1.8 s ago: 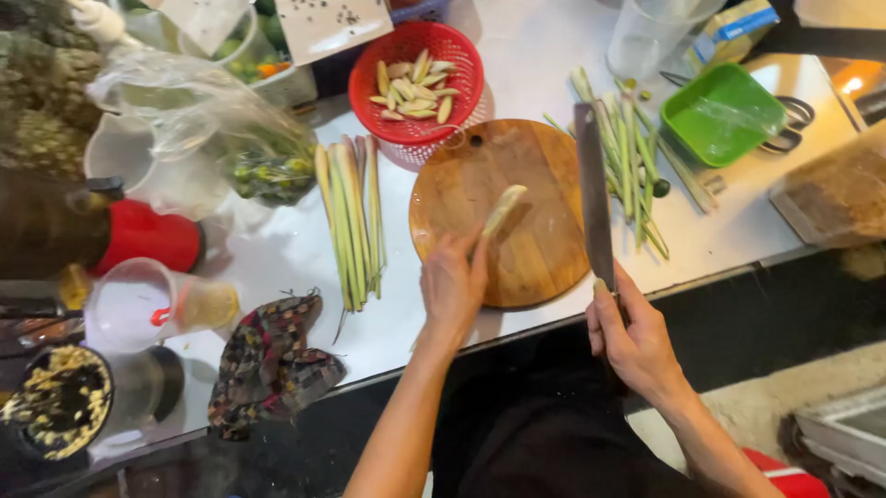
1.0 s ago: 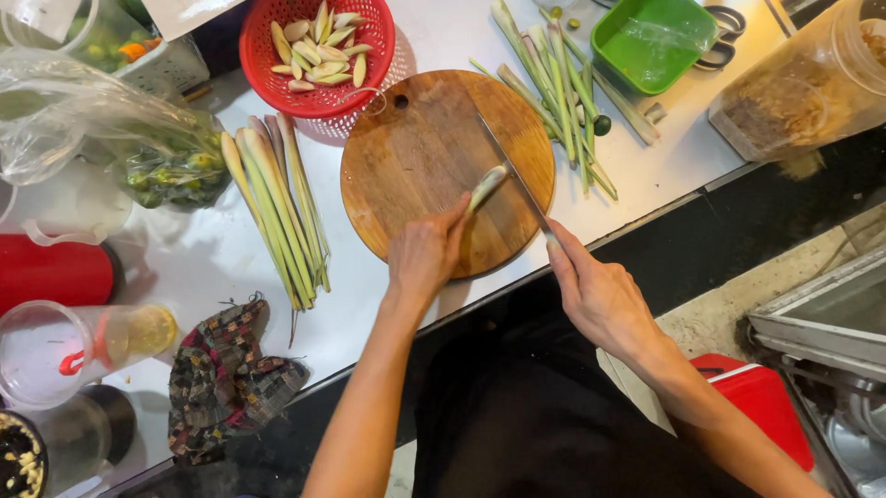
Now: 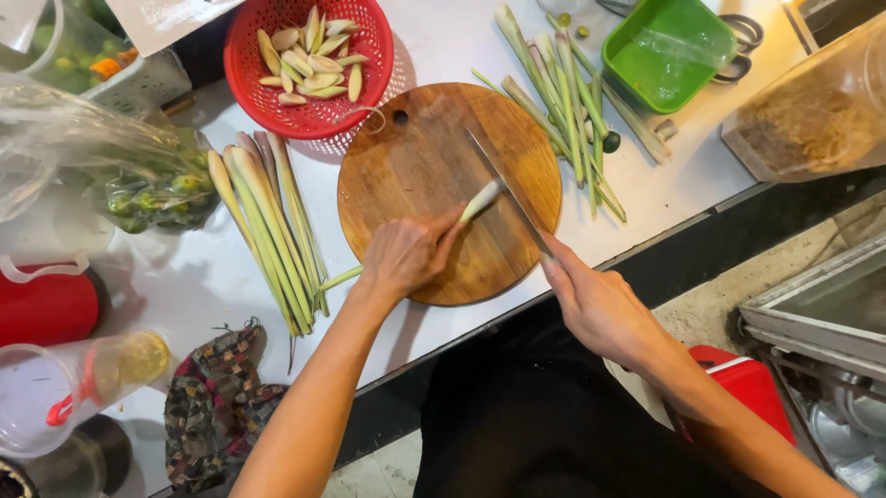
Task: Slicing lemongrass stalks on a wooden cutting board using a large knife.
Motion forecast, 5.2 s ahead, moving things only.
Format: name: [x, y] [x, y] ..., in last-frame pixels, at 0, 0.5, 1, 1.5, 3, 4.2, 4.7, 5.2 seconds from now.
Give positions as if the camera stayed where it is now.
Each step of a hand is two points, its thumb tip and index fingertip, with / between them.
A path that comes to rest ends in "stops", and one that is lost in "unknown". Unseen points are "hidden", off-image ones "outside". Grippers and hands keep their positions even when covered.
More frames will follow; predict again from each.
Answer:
large knife with wooden handle: [515, 201] [526, 179] [546, 151] [623, 39] [523, 191] [524, 200] [515, 218] [503, 218]
lemongrass stalk: [422, 235] [443, 225] [481, 227] [451, 230] [502, 247] [502, 248] [500, 262] [495, 262]
lemongrass outer leaf: hidden hidden hidden [617, 194] [625, 110] stops
left hand: [460, 229]/[464, 208] [476, 221]/[467, 200] [484, 196]/[486, 184] [457, 197]/[465, 182] [519, 239]/[506, 194] [508, 243]/[492, 204] [508, 249]/[495, 206] [502, 248]/[489, 206]
right hand: [549, 267]/[543, 231] [564, 266]/[567, 225] [531, 240]/[543, 185] [581, 171]/[617, 101] [553, 272]/[552, 233] [555, 274]/[553, 233] [549, 288]/[546, 248] [537, 279]/[535, 240]

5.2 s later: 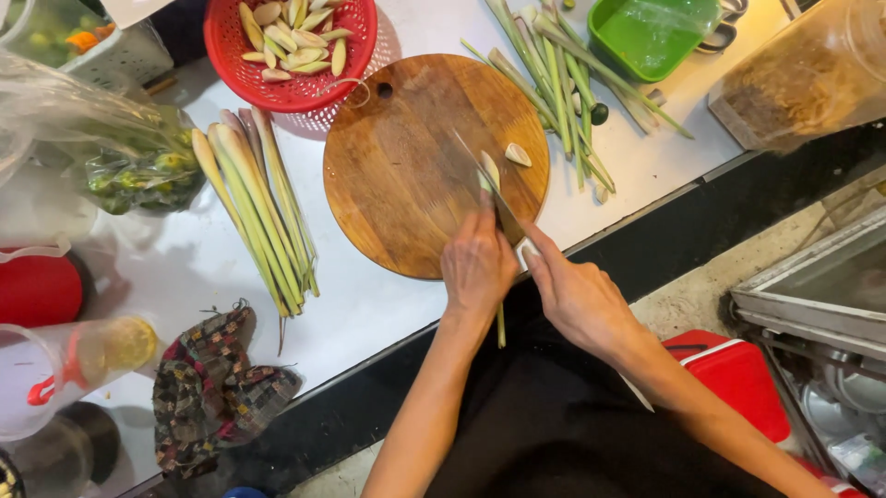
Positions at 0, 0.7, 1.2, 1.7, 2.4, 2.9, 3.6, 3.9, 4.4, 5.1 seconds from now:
large knife with wooden handle: [501, 205] [502, 211] [499, 207] [496, 214] [495, 216] [486, 204] [569, 151] [522, 199] [513, 195] [480, 233]
lemongrass stalk: [493, 249] [487, 247] [481, 244] [481, 234] [474, 234] [452, 259] hidden hidden hidden hidden
lemongrass stalk: hidden hidden hidden hidden hidden hidden [279, 191] [286, 172] [352, 232] [397, 280]
left hand: [500, 236]/[486, 193] [490, 226]/[484, 194] [485, 240]/[474, 201] [479, 216]/[477, 196] [480, 218]/[476, 200] [457, 248]/[447, 235] [426, 133]/[408, 121] [303, 168]/[288, 166] [368, 221]/[358, 192] [422, 256]/[426, 241]
right hand: [536, 264]/[533, 226] [540, 279]/[533, 241] [536, 271]/[529, 235] [531, 275]/[526, 236] [533, 281]/[527, 244] [518, 257]/[513, 224] [600, 223]/[595, 187] [557, 251]/[541, 247] [548, 251]/[543, 219] [524, 294]/[514, 255]

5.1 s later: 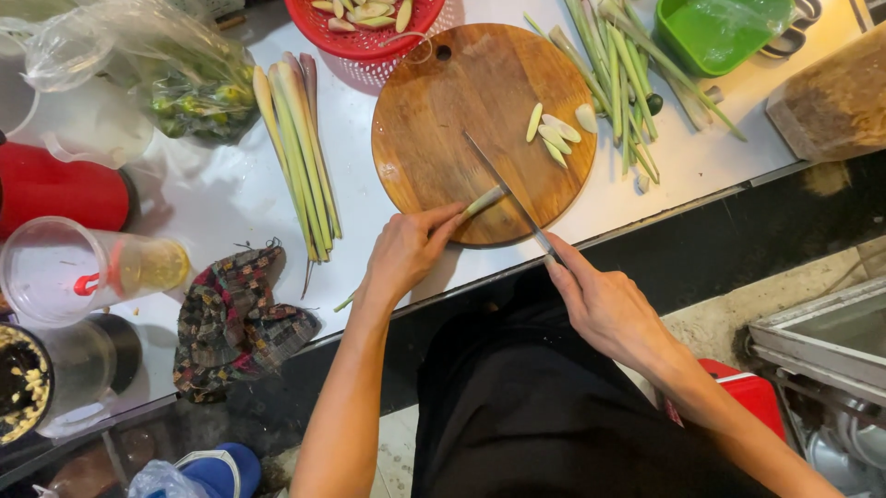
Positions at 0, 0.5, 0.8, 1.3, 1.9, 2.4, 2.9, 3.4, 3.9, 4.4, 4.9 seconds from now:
large knife with wooden handle: [518, 205] [518, 200] [515, 189] [583, 81] [558, 100] [524, 202] [725, 122] [568, 166] [527, 182] [522, 174] [530, 185]
lemongrass stalk: [429, 239] [440, 230] [447, 230] [502, 242] [473, 219] [426, 219] [565, 116] [498, 217] [505, 232] [508, 230] [495, 226]
lemongrass outer leaf: hidden hidden hidden [518, 243] [634, 117] stops
left hand: [456, 219]/[460, 207] [460, 221]/[462, 207] [442, 202]/[476, 214] [505, 222]/[512, 198] [481, 208]/[480, 193] [444, 195]/[433, 188] [592, 109]/[580, 111] [501, 203]/[495, 200] [508, 205]/[502, 194] [514, 211]/[507, 195] [503, 192]/[497, 177]
right hand: [555, 269]/[548, 232] [549, 258]/[547, 233] [543, 239]/[534, 206] [536, 190]/[558, 137] [550, 189]/[555, 151] [569, 262]/[558, 234] [706, 208]/[686, 197] [593, 248]/[598, 211] [556, 260]/[558, 222] [546, 241]/[549, 203] [560, 247]/[561, 212]

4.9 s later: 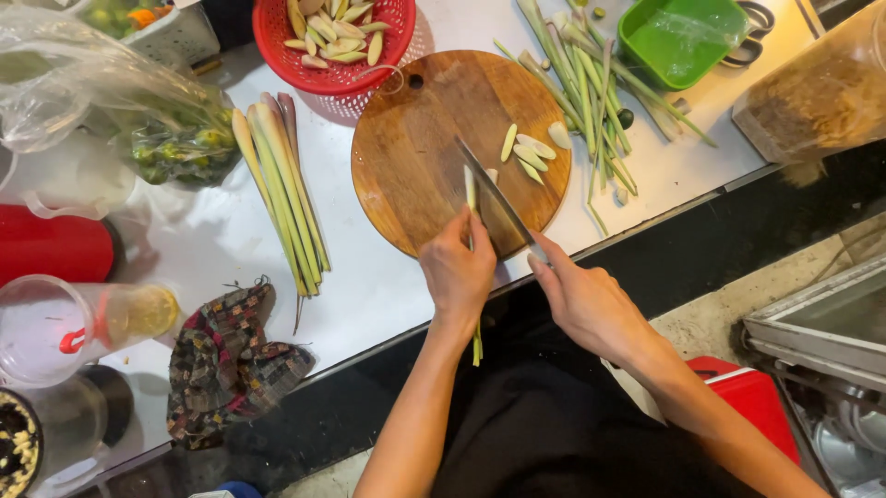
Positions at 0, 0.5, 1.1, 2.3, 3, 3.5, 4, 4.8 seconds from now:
large knife with wooden handle: [505, 208] [507, 206] [516, 204] [495, 220] [539, 182] [589, 165] [545, 216] [497, 70]
lemongrass stalk: [473, 252] [483, 246] [484, 248] [476, 250] [427, 225] hidden hidden hidden
bunch of lemongrass slices: [527, 154] [527, 154] [527, 154] [527, 154] [527, 154] [542, 147] [495, 164] outside
left hand: [480, 217]/[473, 201] [486, 217]/[480, 195] [489, 220]/[481, 198] [478, 228]/[468, 205] [441, 201]/[426, 175] [492, 120]/[458, 88] [501, 147]/[470, 117] outside
right hand: [539, 268]/[539, 232] [540, 276]/[539, 238] [544, 276]/[544, 239] [533, 290]/[528, 250] [564, 259]/[562, 223] [603, 234]/[613, 192] [573, 259]/[556, 240] [531, 143]/[511, 153]

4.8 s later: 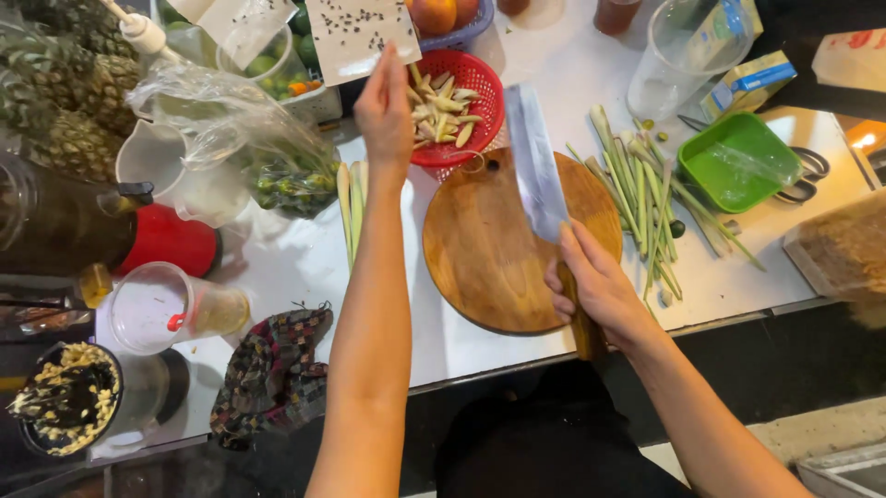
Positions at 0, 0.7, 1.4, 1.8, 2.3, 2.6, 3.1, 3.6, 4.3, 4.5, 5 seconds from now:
large knife with wooden handle: [541, 180] [586, 255] [575, 244] [573, 249] [573, 248] [576, 246] [566, 246] [561, 247] [552, 240] [598, 233] [585, 182]
lemongrass stalk: hidden [416, 241] [496, 272] [493, 270] [507, 273] [503, 277] [500, 276] [497, 277] [492, 269] [494, 266] [540, 276]
left hand: [397, 63]/[390, 45] [425, 244]/[415, 236] [533, 267]/[529, 251] [539, 262]/[541, 244] [540, 257]/[530, 255] [539, 254]/[541, 241] [537, 256]/[542, 240] [532, 259]/[538, 238] [533, 254]/[538, 233] [531, 249]/[536, 230] [547, 237]/[534, 215]
right hand: [562, 236]/[546, 242] [604, 310]/[588, 293] [607, 306]/[600, 283] [605, 302]/[595, 286] [602, 300]/[593, 280] [605, 301]/[595, 279] [599, 295]/[588, 278] [595, 296]/[586, 277] [586, 283]/[577, 269] [629, 276]/[615, 293] [554, 268]/[578, 216]

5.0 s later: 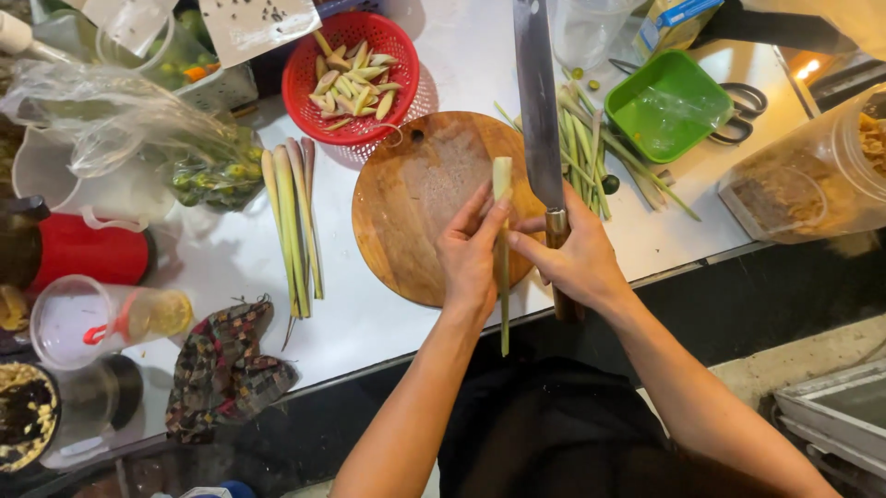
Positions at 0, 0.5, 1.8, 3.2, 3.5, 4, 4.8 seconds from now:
large knife with wooden handle: [541, 138] [519, 134] [567, 145] [523, 217] [516, 225] [515, 224] [521, 230]
lemongrass stalk: [503, 246] [502, 266] [342, 262] [337, 268] stops
lemongrass stalk: hidden hidden [303, 202] [442, 266] stops
left hand: [506, 204]/[494, 178] [493, 223]/[492, 207] [327, 211]/[315, 214] [493, 236]/[493, 224] stops
right hand: [513, 237]/[538, 177] [507, 245]/[511, 182] [572, 223]/[587, 168] [563, 280]/[556, 256] [556, 280]/[547, 255] [554, 280]/[544, 251] [554, 281]/[547, 257]

